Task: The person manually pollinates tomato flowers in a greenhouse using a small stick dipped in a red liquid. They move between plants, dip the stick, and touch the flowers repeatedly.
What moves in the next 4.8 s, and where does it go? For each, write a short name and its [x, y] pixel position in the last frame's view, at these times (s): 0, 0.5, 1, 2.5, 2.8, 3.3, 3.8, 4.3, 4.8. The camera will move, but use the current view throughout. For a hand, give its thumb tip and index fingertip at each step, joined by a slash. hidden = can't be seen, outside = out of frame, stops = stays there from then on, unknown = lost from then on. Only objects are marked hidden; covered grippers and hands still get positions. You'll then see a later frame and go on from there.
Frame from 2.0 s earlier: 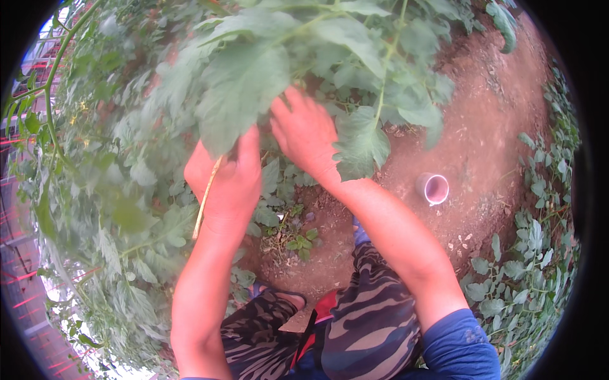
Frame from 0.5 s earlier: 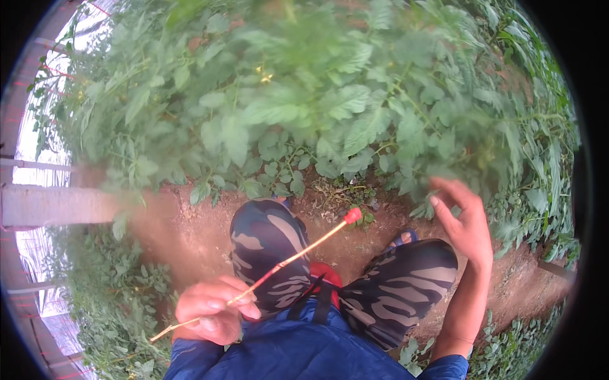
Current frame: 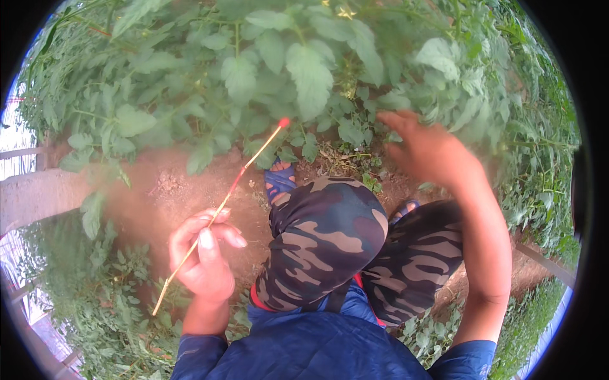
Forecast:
thin wooden stick with red tip: [222, 207] [278, 162] [331, 131] hidden hidden hidden hidden [258, 177] [191, 232]
left hand: [206, 233]/[202, 217] [288, 156]/[292, 143] [335, 117]/[337, 109] [332, 105]/[332, 97] [336, 106]/[336, 98] [333, 106]/[333, 98] [334, 111]/[336, 101] [258, 180]/[261, 167] [191, 240]/[183, 227]
right hand: [395, 152]/[387, 116] [384, 85]/[379, 64] [403, 90]/[390, 62] [399, 96]/[393, 89] [401, 92]/[395, 83] [399, 90]/[393, 77] [400, 87]/[394, 71] [400, 97]/[397, 78] [419, 126]/[414, 101]

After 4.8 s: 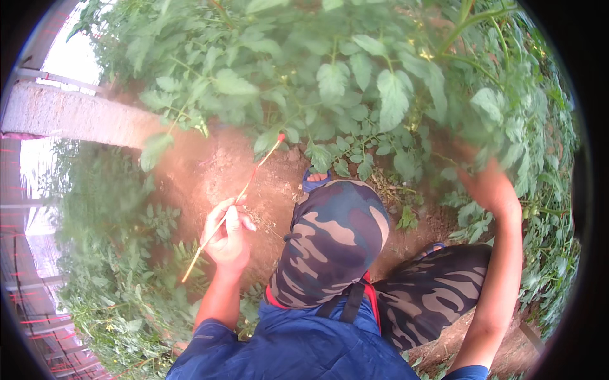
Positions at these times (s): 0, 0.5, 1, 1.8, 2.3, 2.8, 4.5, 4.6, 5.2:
thin wooden stick with red tip: [235, 203] [217, 208] [211, 206] [190, 224] [231, 117] [222, 122] [212, 137] stops
small green tomato: hidden hidden hidden hidden [261, 105] [261, 105] [261, 105] [261, 105] [258, 87]
left hand: [233, 210]/[230, 197] [218, 211]/[216, 202] [212, 210]/[210, 201] [212, 182]/[211, 165] [231, 120]/[232, 107] [221, 124]/[223, 115] [210, 143]/[209, 134] stops
right hand: [462, 170]/[462, 147] [317, 126]/[300, 96] [282, 126]/[281, 102] [245, 171]/[240, 141] [216, 157]/[217, 142] [238, 174]/[232, 161] [256, 96]/[249, 93] [257, 95]/[250, 93] [257, 108]/[253, 100]

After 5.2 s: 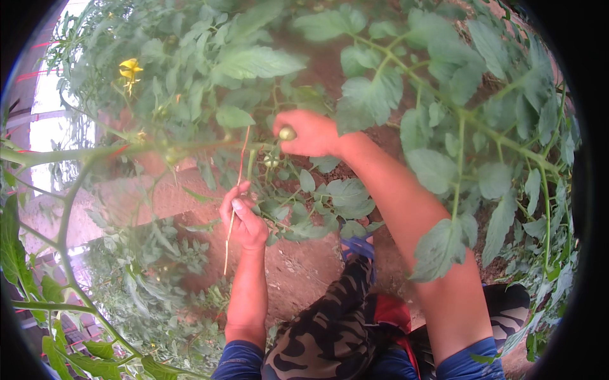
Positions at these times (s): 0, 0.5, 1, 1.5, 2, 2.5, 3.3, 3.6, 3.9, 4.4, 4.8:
thin wooden stick with red tip: [237, 194] [243, 188] [245, 186] [259, 138] [248, 201] [244, 205] [255, 187] [245, 201] [250, 210] [259, 227] [268, 243]
small green tomato: [286, 134] [274, 121] hidden hidden hidden hidden hidden hidden hidden hidden hidden
left hand: [237, 202]/[234, 187] [241, 199]/[237, 185] [242, 194]/[242, 180] [241, 200]/[243, 185] [242, 207]/[247, 194] [248, 196]/[251, 185] [253, 189]/[256, 179] [248, 195]/[252, 185] [245, 195]/[249, 184] [240, 197]/[243, 186] [259, 262]/[260, 242]
right hand: [286, 143]/[279, 130] [285, 140]/[284, 139] [286, 220]/[280, 189] [288, 219]/[275, 200] [285, 218]/[270, 203] [288, 220]/[277, 209] [296, 214]/[283, 202] [294, 217]/[279, 204] [293, 218]/[278, 204] [291, 215]/[278, 203] [306, 202]/[295, 182]

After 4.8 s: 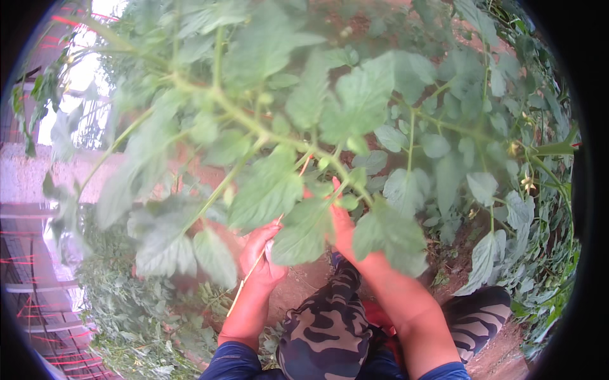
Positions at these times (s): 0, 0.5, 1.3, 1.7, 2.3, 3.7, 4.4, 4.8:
thin wooden stick with red tip: [276, 226] [283, 308] [292, 360] [356, 374] outside [512, 345] hidden hidden
left hand: [266, 242]/[269, 225] [278, 319]/[282, 306] [271, 369]/[289, 360] [326, 379]/[350, 373] outside [514, 351]/[513, 344] unknown
right hand: [307, 206]/[298, 187] [361, 196]/[368, 167] [471, 281]/[477, 253] [492, 326]/[504, 307] outside/[494, 376] [459, 343]/[470, 352] unknown

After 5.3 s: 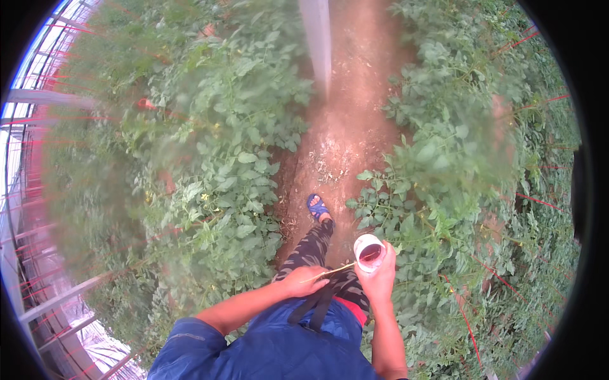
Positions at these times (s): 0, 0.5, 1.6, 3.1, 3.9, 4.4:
thin wooden stick with red tip: [338, 270] [326, 176] [310, 124] [292, 119] [313, 115] [311, 113]
small white cup: [369, 253] [353, 168] [329, 120] [335, 119] [337, 127] [346, 122]
left hand: [327, 284]/[329, 274] [321, 231]/[321, 229] [333, 202]/[333, 206] [302, 120]/[305, 121] [319, 114]/[317, 120] [314, 113]/[314, 113]
right hand: [357, 262]/[385, 240] [348, 169]/[370, 148] [328, 119]/[335, 102] [329, 129]/[328, 106] [338, 127]/[340, 111] [344, 122]/[351, 107]

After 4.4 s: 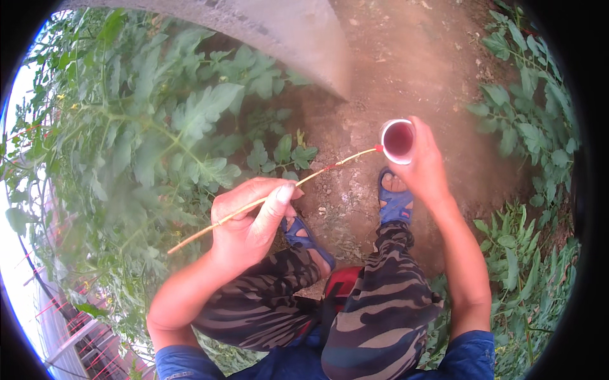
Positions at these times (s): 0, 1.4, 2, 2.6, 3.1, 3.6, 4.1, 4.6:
thin wooden stick with red tip: [281, 193] [239, 292] [226, 239] [205, 169] [212, 137] hidden hidden hidden
small white cup: [399, 141] hidden hidden [391, 96] [391, 96] hidden hidden hidden
left hand: [290, 193]/[294, 187] [249, 284]/[239, 278] [233, 232]/[224, 219] [212, 149]/[210, 138] [214, 120]/[212, 115] [222, 115]/[219, 110] stops
right hand: [394, 154]/[412, 116] [174, 157]/[179, 112] [149, 47]/[164, 44] [141, 58]/[159, 58] [148, 60]/[165, 53] [156, 53]/[175, 37] [157, 52]/[176, 32] [168, 48]/[184, 23]

